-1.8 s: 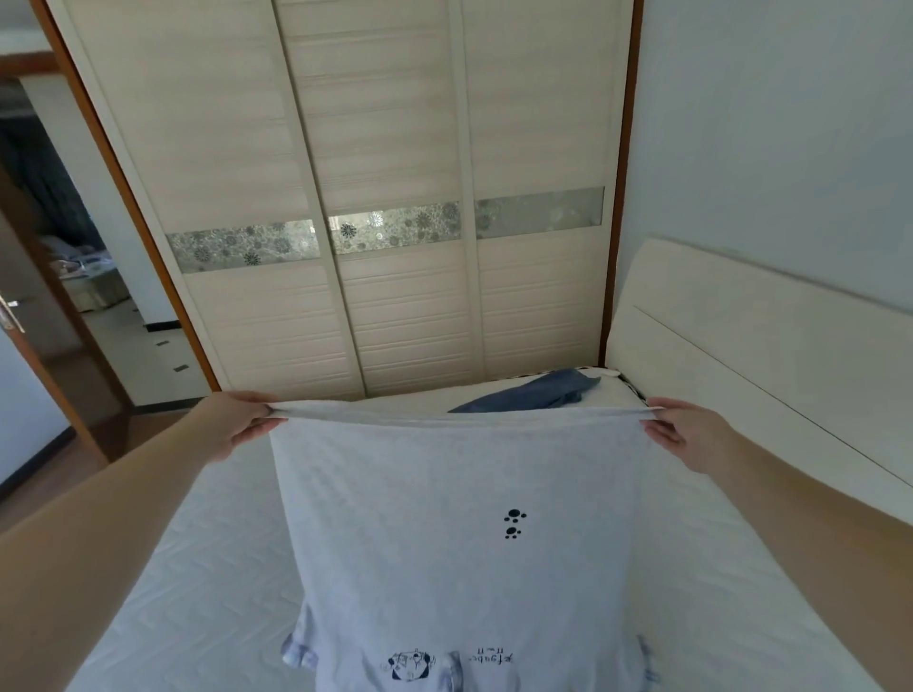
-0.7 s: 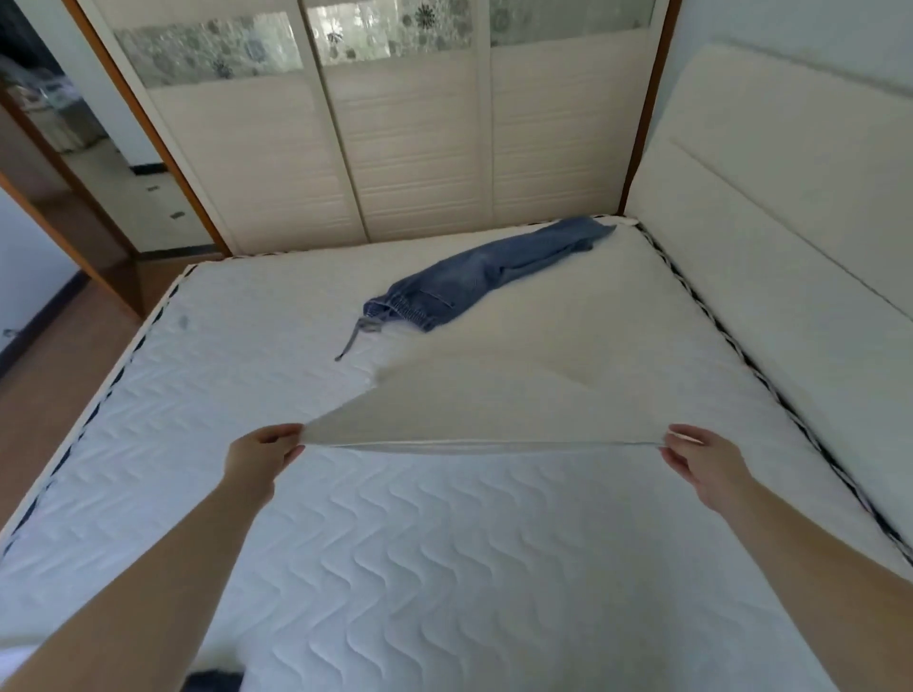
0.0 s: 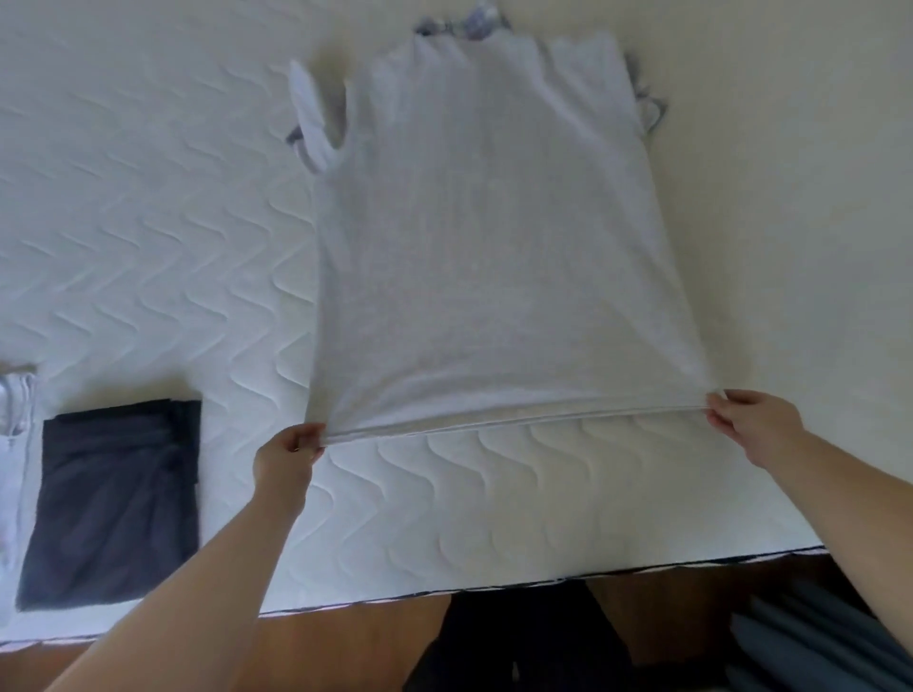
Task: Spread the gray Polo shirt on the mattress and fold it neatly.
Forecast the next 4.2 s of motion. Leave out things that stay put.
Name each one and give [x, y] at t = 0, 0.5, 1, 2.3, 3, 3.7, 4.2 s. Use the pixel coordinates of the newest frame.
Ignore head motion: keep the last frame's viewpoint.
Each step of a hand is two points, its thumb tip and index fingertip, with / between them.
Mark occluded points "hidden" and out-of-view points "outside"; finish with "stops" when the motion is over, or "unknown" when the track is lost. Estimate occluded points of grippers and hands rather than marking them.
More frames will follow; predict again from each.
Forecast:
gray polo shirt with plaid trim: [492, 228] [493, 259] [496, 282] [488, 273] [493, 273] [475, 278] [469, 273]
left hand: [317, 447]/[324, 430] [308, 498]/[324, 488] [307, 525]/[327, 513] [449, 539]/[462, 501] [329, 281]/[328, 257] [335, 180]/[323, 167] [329, 166]/[326, 174]
right hand: [708, 398]/[714, 396] [706, 460]/[713, 459] [710, 483]/[722, 488] [553, 519]/[546, 481] [434, 263]/[429, 229] [377, 181]/[382, 147] [379, 181]/[383, 150]

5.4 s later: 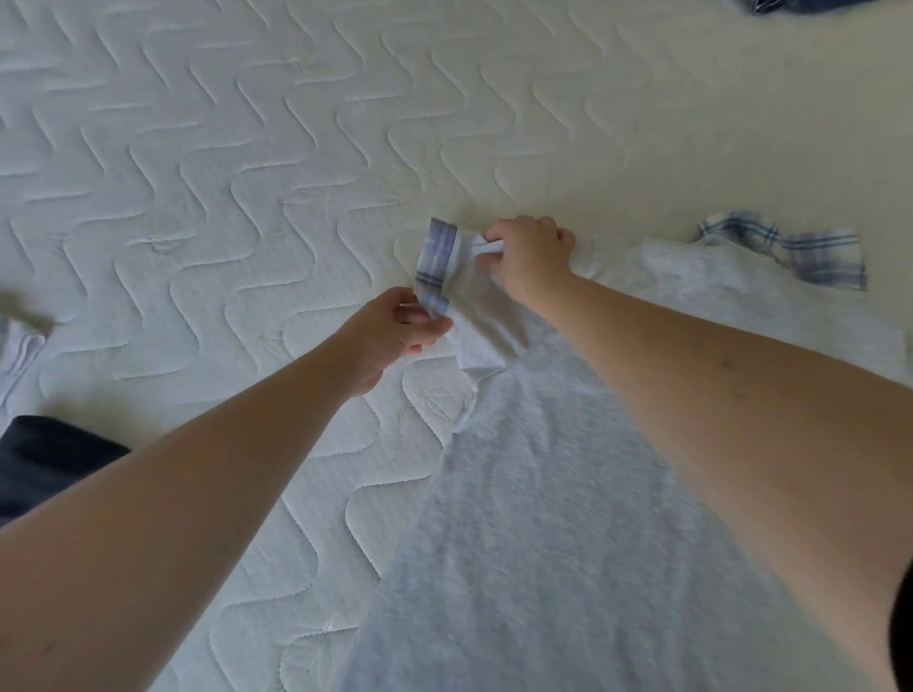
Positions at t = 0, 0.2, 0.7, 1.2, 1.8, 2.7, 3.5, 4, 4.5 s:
gray polo shirt with plaid trim: [656, 499] [650, 505] [648, 516] [664, 506] [678, 502] [677, 537] [713, 531] [710, 524] [728, 523]
left hand: [450, 330]/[437, 307] [460, 333]/[453, 329] [371, 334]/[365, 359] [496, 264]/[469, 238] [443, 286]/[427, 241] outside outside outside outside
right hand: [482, 248]/[486, 233] [478, 226]/[485, 220] [465, 234]/[472, 189] [596, 292]/[624, 248] [613, 306]/[625, 258] outside outside outside outside

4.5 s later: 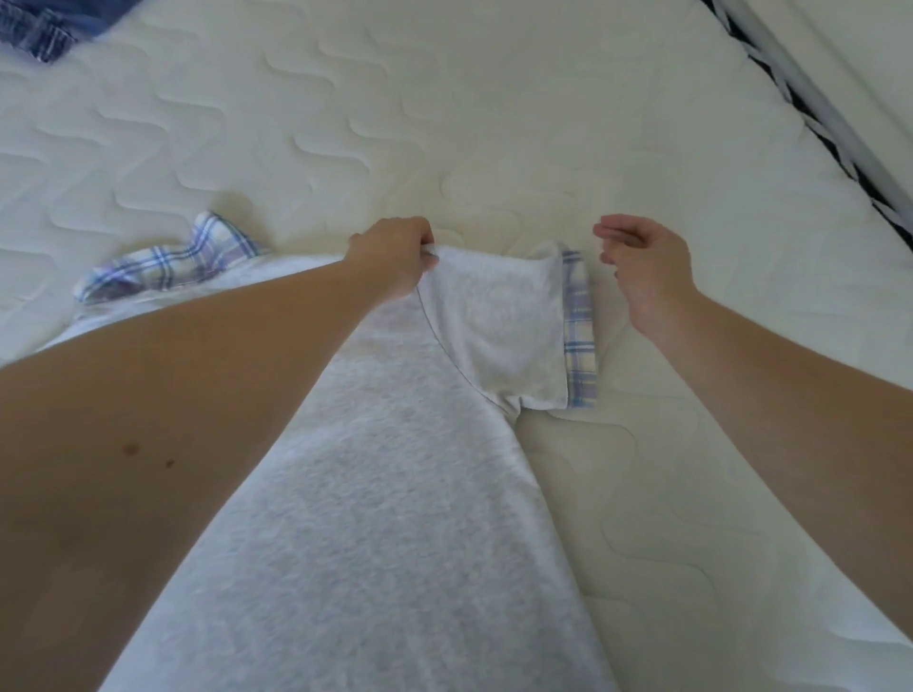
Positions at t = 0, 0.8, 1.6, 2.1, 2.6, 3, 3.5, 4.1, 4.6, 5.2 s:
gray polo shirt with plaid trim: [335, 507] [337, 503] [336, 528] [331, 546] [253, 588] [239, 597] [252, 617] [261, 616] [255, 662] [237, 656]
left hand: [429, 248]/[423, 250] [517, 264]/[483, 266] [551, 258]/[556, 264] [475, 320]/[484, 337] [193, 434]/[211, 389] [159, 499]/[174, 449] [232, 508]/[244, 505] [154, 538]/[102, 500] [408, 583]/[448, 545] [311, 546]/[327, 492]
right hand: [608, 248]/[599, 226] [557, 389]/[566, 386] [561, 369]/[561, 380] [570, 370]/[574, 392] [300, 515]/[320, 519] [296, 588]/[295, 570] [400, 587]/[393, 518] outside/[491, 616] outside outside

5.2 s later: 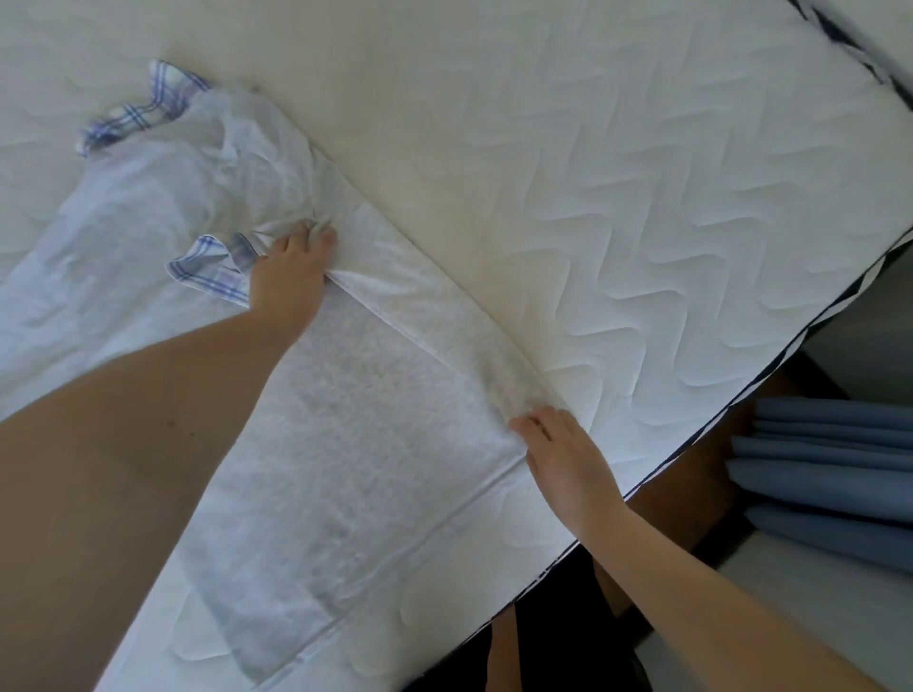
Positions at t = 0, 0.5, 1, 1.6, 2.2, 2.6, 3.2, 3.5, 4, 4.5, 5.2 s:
gray polo shirt with plaid trim: [300, 364] [289, 366] [274, 361] [259, 342] [258, 343] [258, 346] [261, 344] [267, 342] [267, 342] [252, 319] [236, 329]
left hand: [324, 270]/[323, 235] [314, 268]/[299, 224] [286, 256]/[285, 203] [428, 383]/[419, 407] [483, 444]/[472, 425] [484, 457]/[469, 446] [470, 490]/[462, 502] [446, 445]/[434, 462] [249, 286]/[229, 282] [230, 259]/[216, 233] [148, 282]/[155, 241]
right hand: [541, 464]/[519, 427] [521, 486]/[518, 449] [494, 495]/[470, 460] [526, 470]/[536, 418] [541, 453]/[538, 434] [548, 450]/[543, 434] [525, 434]/[539, 435] [505, 397]/[516, 367] [352, 311]/[348, 266] [305, 291]/[255, 253] [278, 310]/[276, 285]

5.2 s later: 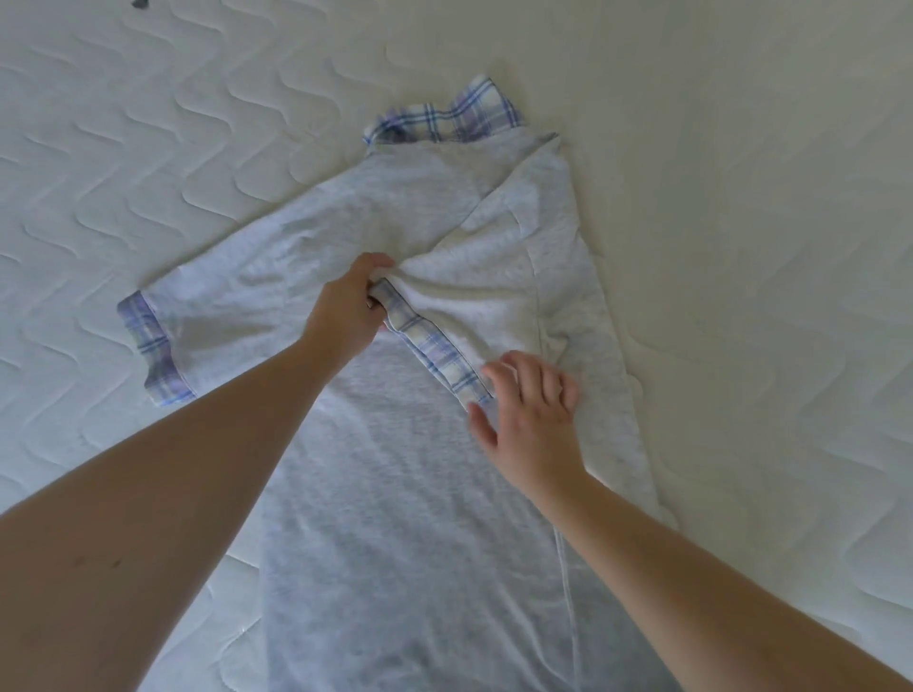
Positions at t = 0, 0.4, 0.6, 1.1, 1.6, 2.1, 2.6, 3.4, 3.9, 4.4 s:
gray polo shirt with plaid trim: [435, 407] [438, 408] [438, 409] [451, 404] [466, 387] [485, 371] [476, 371] [463, 410] [453, 419] [426, 417]
left hand: [368, 301]/[395, 264] [355, 307]/[393, 302] [346, 306]/[377, 303] [494, 217]/[471, 231] [580, 158]/[543, 142] [572, 122]/[557, 138] [556, 152]/[560, 108] [540, 491]/[551, 445] [526, 644]/[553, 595] outside
right hand: [481, 402]/[491, 374] [482, 394]/[481, 375] [495, 421]/[487, 395] [528, 375]/[531, 337] [569, 293]/[587, 302] [582, 292]/[599, 321] [575, 302]/[594, 297] [566, 574]/[576, 515] outside/[588, 662] outside

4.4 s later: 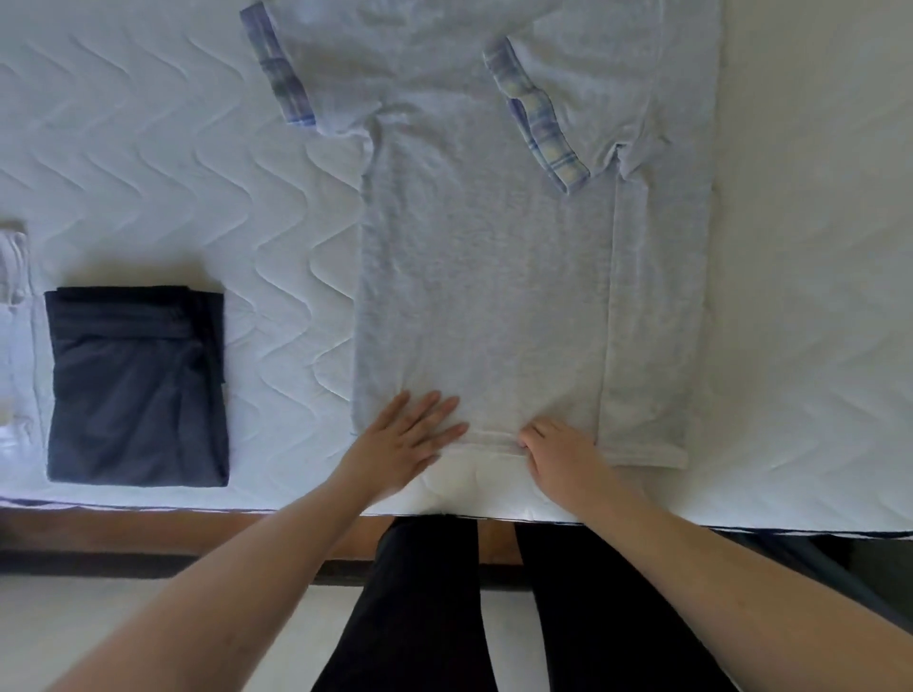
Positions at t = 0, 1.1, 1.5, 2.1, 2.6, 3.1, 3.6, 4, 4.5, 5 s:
gray polo shirt with plaid trim: [528, 185] [494, 172] [492, 132] [561, 175] [561, 176] [569, 169] [567, 166] [570, 177] [574, 169] [569, 190]
left hand: [433, 449]/[457, 417] [275, 50]/[295, 89] [355, 30]/[348, 15] [538, 87]/[562, 48] outside outside outside outside [448, 114]/[442, 107] [424, 366]/[400, 336]
right hand: [534, 463]/[529, 452] [364, 122]/[364, 88] outside/[393, 24] outside/[570, 24] [603, 39]/[588, 48] [587, 72]/[581, 80] [598, 89]/[592, 95] [600, 100]/[607, 109] [534, 166]/[534, 173] [441, 249]/[441, 261]

